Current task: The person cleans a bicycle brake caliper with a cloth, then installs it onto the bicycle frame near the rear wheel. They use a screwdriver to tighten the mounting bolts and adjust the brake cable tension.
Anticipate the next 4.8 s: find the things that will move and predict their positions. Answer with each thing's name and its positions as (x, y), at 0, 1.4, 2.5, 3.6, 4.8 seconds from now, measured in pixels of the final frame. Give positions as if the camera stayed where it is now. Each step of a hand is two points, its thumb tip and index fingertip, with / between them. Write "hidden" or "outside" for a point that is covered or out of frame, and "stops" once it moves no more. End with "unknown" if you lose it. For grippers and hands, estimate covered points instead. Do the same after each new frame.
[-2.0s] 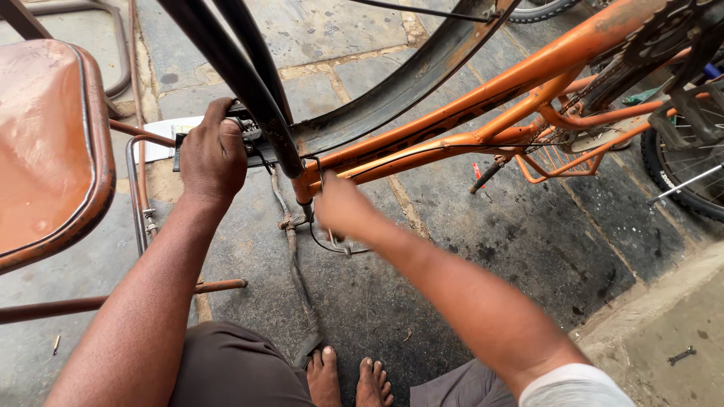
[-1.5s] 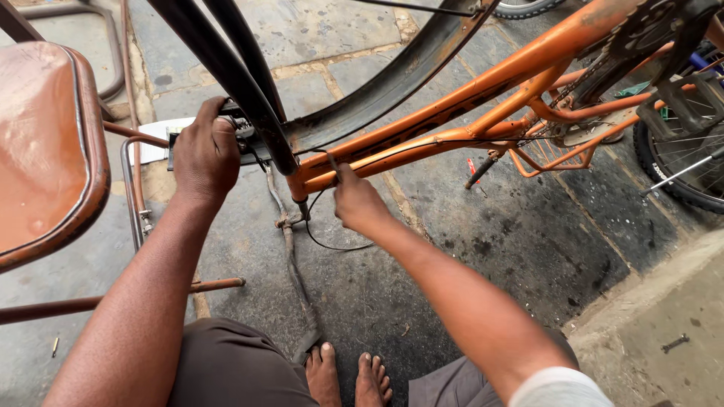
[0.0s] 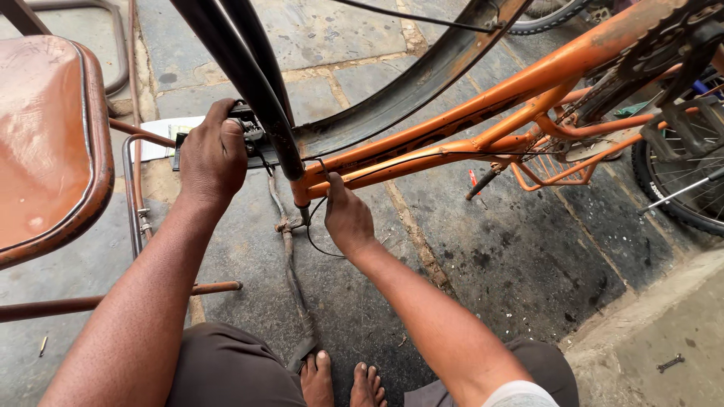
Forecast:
L-shaped hex key: (325, 171) (330, 171) (328, 183) hidden (386, 320)
black bicycle fork with mudguard and brake: (258, 93) (268, 85) (269, 84) (257, 72) (233, 82)
left hand: (224, 119)/(230, 105) (231, 114)/(237, 103) (233, 118)/(237, 105) (235, 123)/(234, 105) outside
right hand: (330, 190)/(332, 173) (335, 196)/(340, 171) (322, 229)/(345, 196) (359, 187)/(348, 172) (342, 269)/(341, 265)

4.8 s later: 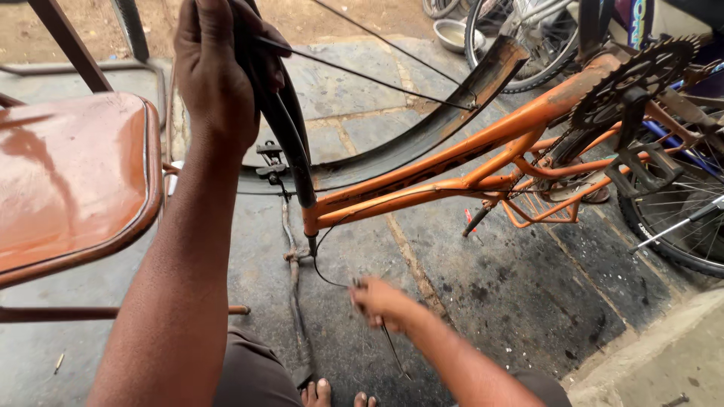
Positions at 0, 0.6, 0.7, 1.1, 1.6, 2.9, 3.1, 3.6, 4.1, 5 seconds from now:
L-shaped hex key: (393, 347) (344, 214) (345, 209) (332, 209) (334, 216) (338, 207) (333, 208) (333, 211) (332, 213) (337, 206)
black bicycle fork with mudguard and brake: (283, 127) (289, 130) (290, 134) (287, 132) (288, 131) (291, 136) (290, 135) (289, 138) (288, 139) (297, 133)
left hand: (203, 1)/(246, 25) (198, 25)/(243, 56) (200, 25)/(241, 52) (193, 13)/(228, 30) (206, 3)/(237, 37) (229, 21)/(257, 59) (234, 22)/(260, 62) (229, 28)/(258, 61) (226, 24)/(252, 63) (211, 20)/(237, 57)
right hand: (353, 295)/(352, 291) (349, 235)/(349, 228) (347, 226)/(349, 215) (332, 229)/(340, 204) (328, 254)/(343, 231) (337, 228)/(341, 230) (332, 238)/(341, 229) (343, 252)/(347, 245) (331, 257)/(344, 238) (336, 236)/(353, 219)

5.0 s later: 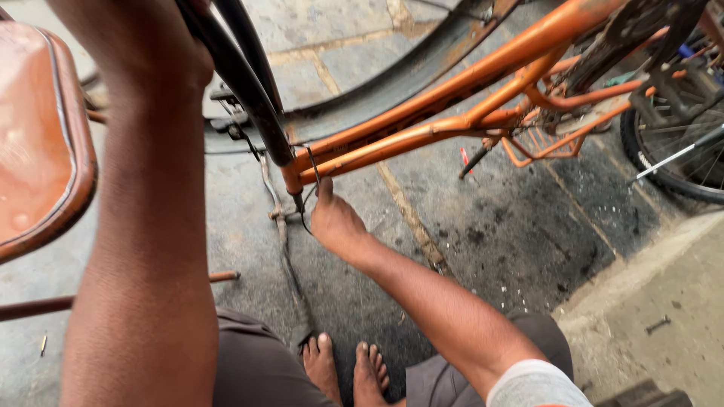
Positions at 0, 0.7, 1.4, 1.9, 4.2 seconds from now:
L-shaped hex key: (316, 170) (316, 179) hidden hidden (299, 161)
black bicycle fork with mudguard and brake: (249, 90) (240, 95) (221, 86) (224, 65) (226, 92)
small metal ring spanner: hidden hidden (305, 195) (299, 162) hidden
right hand: (318, 204)/(335, 183) (335, 228)/(333, 216) (246, 205)/(224, 170) (228, 149)/(233, 130) (309, 188)/(312, 167)

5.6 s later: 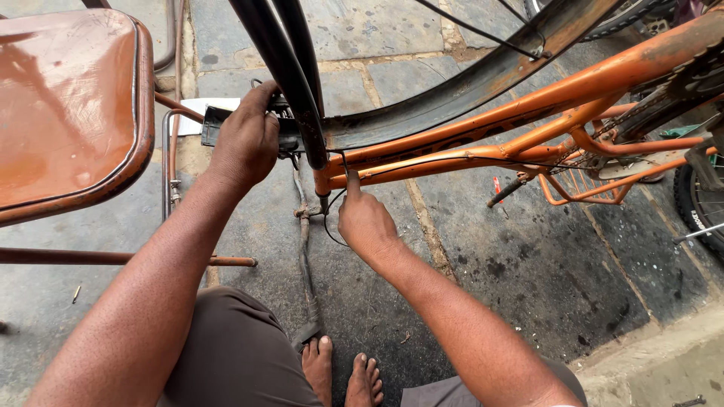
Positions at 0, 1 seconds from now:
right hand: (349, 206)/(360, 170) (346, 209)/(354, 195)

